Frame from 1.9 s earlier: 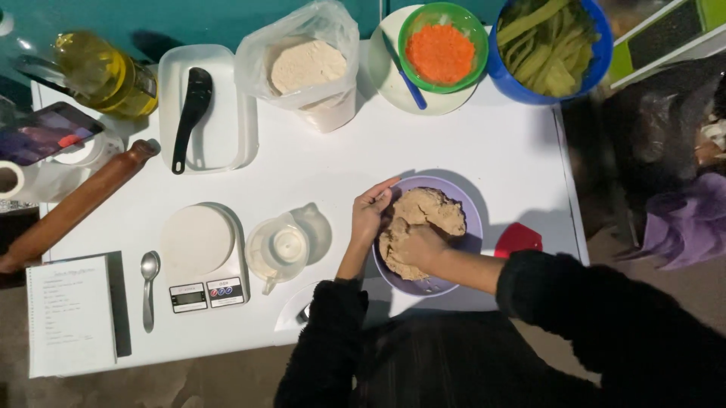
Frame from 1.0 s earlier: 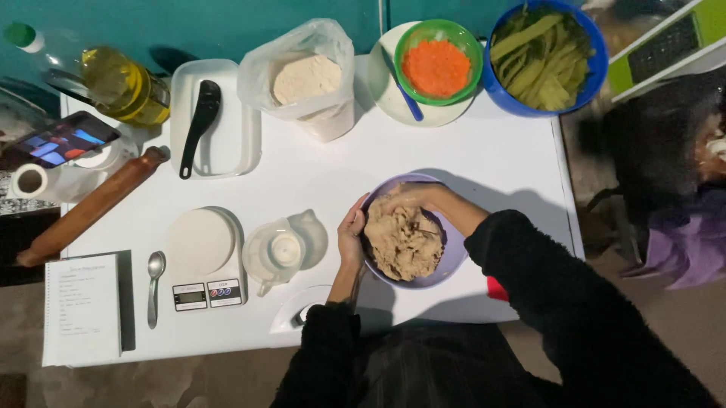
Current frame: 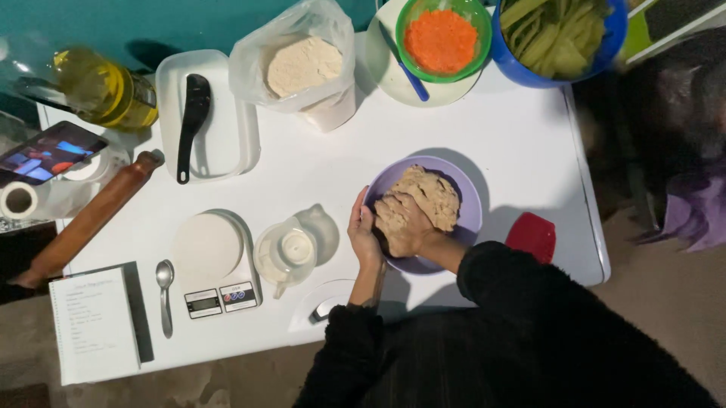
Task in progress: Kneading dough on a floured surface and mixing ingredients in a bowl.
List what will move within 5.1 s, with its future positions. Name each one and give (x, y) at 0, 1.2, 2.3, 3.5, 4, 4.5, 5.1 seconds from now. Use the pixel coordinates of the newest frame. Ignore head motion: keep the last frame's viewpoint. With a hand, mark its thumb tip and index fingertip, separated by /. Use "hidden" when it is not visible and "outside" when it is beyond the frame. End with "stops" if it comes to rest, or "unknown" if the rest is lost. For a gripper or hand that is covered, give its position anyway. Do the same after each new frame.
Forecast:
lump of beige dough: (417, 209) (416, 226) (412, 224) (417, 213) (413, 223) (402, 217) (408, 212)
left hand: (365, 203)/(366, 188) (357, 174)/(367, 164) (362, 228)/(358, 211) (376, 190)/(381, 177) (364, 228)/(359, 209) (360, 187)/(369, 172) (355, 185)/(360, 170)
right hand: (379, 237)/(370, 211) (403, 224)/(415, 209) (403, 189)/(422, 182) (387, 245)/(382, 230) (428, 195)/(434, 191) (400, 204)/(388, 199) (386, 238)/(374, 204)

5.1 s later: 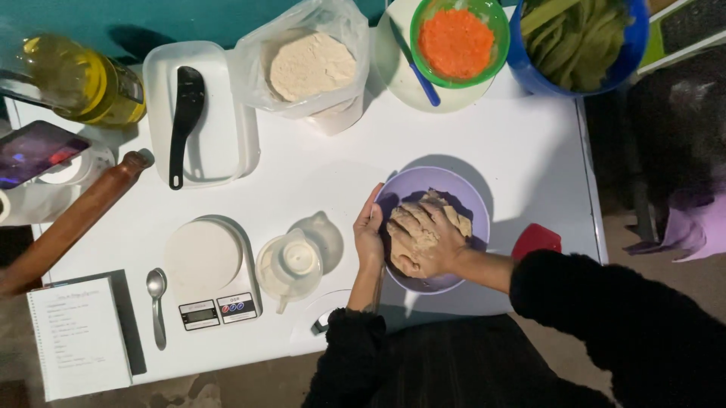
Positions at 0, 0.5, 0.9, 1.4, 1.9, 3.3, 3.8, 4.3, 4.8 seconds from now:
purple mixing bowl: (432, 230) (430, 243) (437, 243) (434, 225) (450, 230) (571, 184) (584, 191) stops
lump of beige dough: (428, 232) (419, 234) (422, 233) (441, 233) (443, 222) (555, 181) (561, 188) stops
clear plastic measuring jug: (289, 266) (289, 266) (289, 266) (289, 266) (289, 266) (291, 251) (267, 240) stops
left hand: (376, 202)/(381, 185) (376, 222)/(360, 198) (371, 206)/(380, 192) (388, 185)/(394, 173) (403, 188)/(409, 177) (321, 268)/(262, 233) (293, 181)/(243, 154) (357, 73)/(312, 43) (328, 40)/(311, 39)
right hand: (404, 257)/(394, 221) (407, 219)/(410, 202) (403, 231)/(391, 211) (419, 250)/(431, 238) (396, 243)/(393, 229) (579, 169)/(582, 166) (581, 179)/(591, 174) (583, 178)/(608, 167) (580, 177)/(600, 166)

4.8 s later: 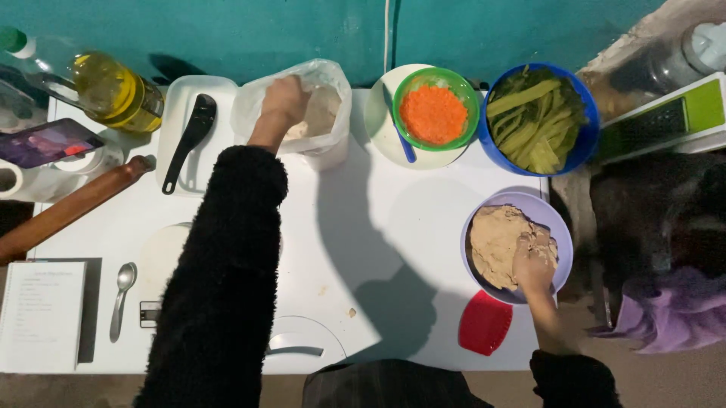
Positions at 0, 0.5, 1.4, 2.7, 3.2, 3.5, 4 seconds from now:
left hand: (312, 91)/(299, 88) (409, 216)/(398, 209) (365, 216)/(358, 206) (360, 254)/(349, 230) (347, 274)/(354, 263) (335, 267)/(341, 236) (463, 242)/(462, 222)
right hand: (523, 236)/(542, 229) (524, 229)/(535, 223) (523, 228)/(535, 222) (525, 229)/(536, 221) (522, 226)/(532, 219) (526, 229)/(537, 223) (518, 221)/(511, 227)

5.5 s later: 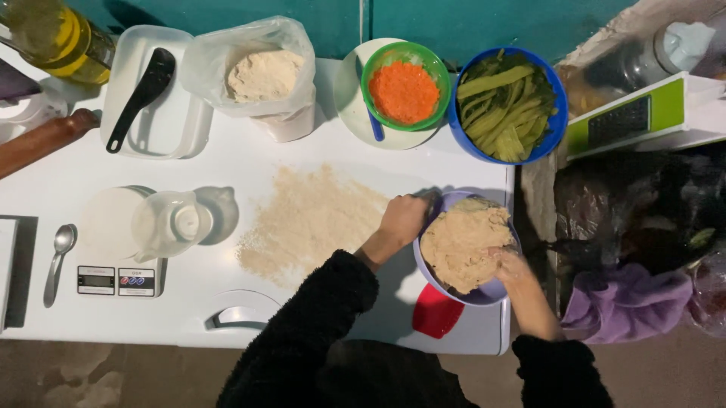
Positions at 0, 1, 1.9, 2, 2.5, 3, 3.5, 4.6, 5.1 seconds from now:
lump of beige dough: (465, 244) (323, 253) (321, 233) (319, 220) (319, 222) (321, 225) (325, 243) (319, 224) (330, 243)
left hand: (425, 210)/(429, 204) (309, 253)/(308, 224) (323, 276)/(317, 230) (321, 260)/(317, 219) (325, 267)/(318, 224) (322, 258)/(319, 231) (320, 232)/(323, 198) (328, 277)/(318, 246) (308, 256)/(322, 208)
right hand: (484, 253)/(477, 217) (348, 242)/(337, 232) (334, 259)/(335, 225) (334, 243)/(334, 211) (318, 263)/(329, 222) (331, 254)/(333, 227) (321, 214)/(323, 198) (342, 264)/(342, 241) (339, 252)/(331, 214)

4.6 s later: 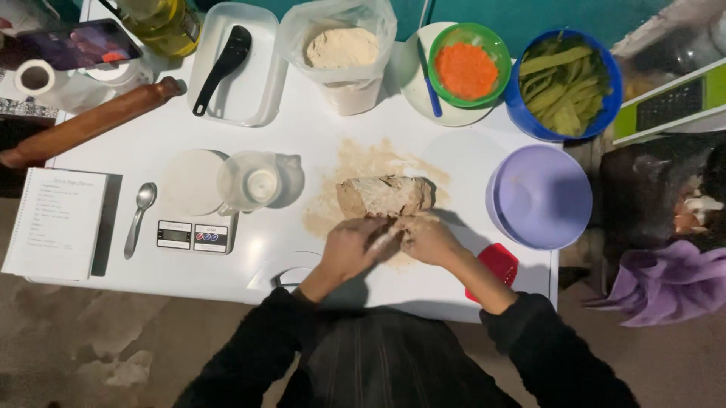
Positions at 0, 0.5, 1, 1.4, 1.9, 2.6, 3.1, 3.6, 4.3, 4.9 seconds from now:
lump of beige dough: (386, 201) (392, 222) (386, 213) (384, 206) (392, 222) (382, 227) (387, 210) (386, 204) (379, 220) (390, 214)
left hand: (396, 247)/(384, 221) (371, 232)/(385, 188) (382, 252)/(384, 215) (382, 237)/(380, 215) (387, 202)/(386, 188) (393, 217)/(387, 211) (392, 201)/(390, 180) (385, 219)/(381, 184) (338, 233)/(340, 222) (344, 190)/(334, 182)
right hand: (403, 241)/(403, 220) (399, 230)/(392, 195) (402, 245)/(402, 216) (405, 226)/(402, 209) (390, 195)/(393, 193) (398, 209)/(402, 210) (395, 201)/(400, 192) (399, 212)/(403, 192) (383, 144)/(374, 147) (418, 211)/(427, 198)

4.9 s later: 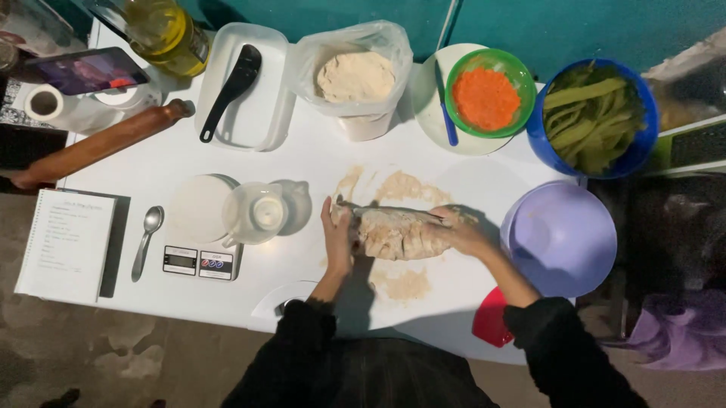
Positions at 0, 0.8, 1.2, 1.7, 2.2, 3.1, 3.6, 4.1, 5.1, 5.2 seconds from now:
lump of beige dough: (392, 231) (398, 207) (398, 230) (399, 213) (391, 238) (392, 227) (393, 224) (396, 197) (391, 204) (393, 221)
left hand: (344, 209)/(334, 197) (370, 161)/(373, 159) (400, 241)/(399, 213) (398, 198)/(392, 183) (400, 258)/(398, 234) (389, 244)/(389, 221) (393, 221)/(390, 199) (388, 182)/(380, 169) (390, 187)/(383, 192) (392, 210)/(386, 196)
right hand: (422, 229)/(433, 213) (399, 202)/(409, 196) (409, 232)/(412, 210) (403, 191)/(408, 188) (404, 246)/(410, 227) (404, 230)/(409, 229) (395, 226)/(407, 205) (403, 179)/(413, 179) (405, 190)/(411, 196) (405, 207)/(413, 202)

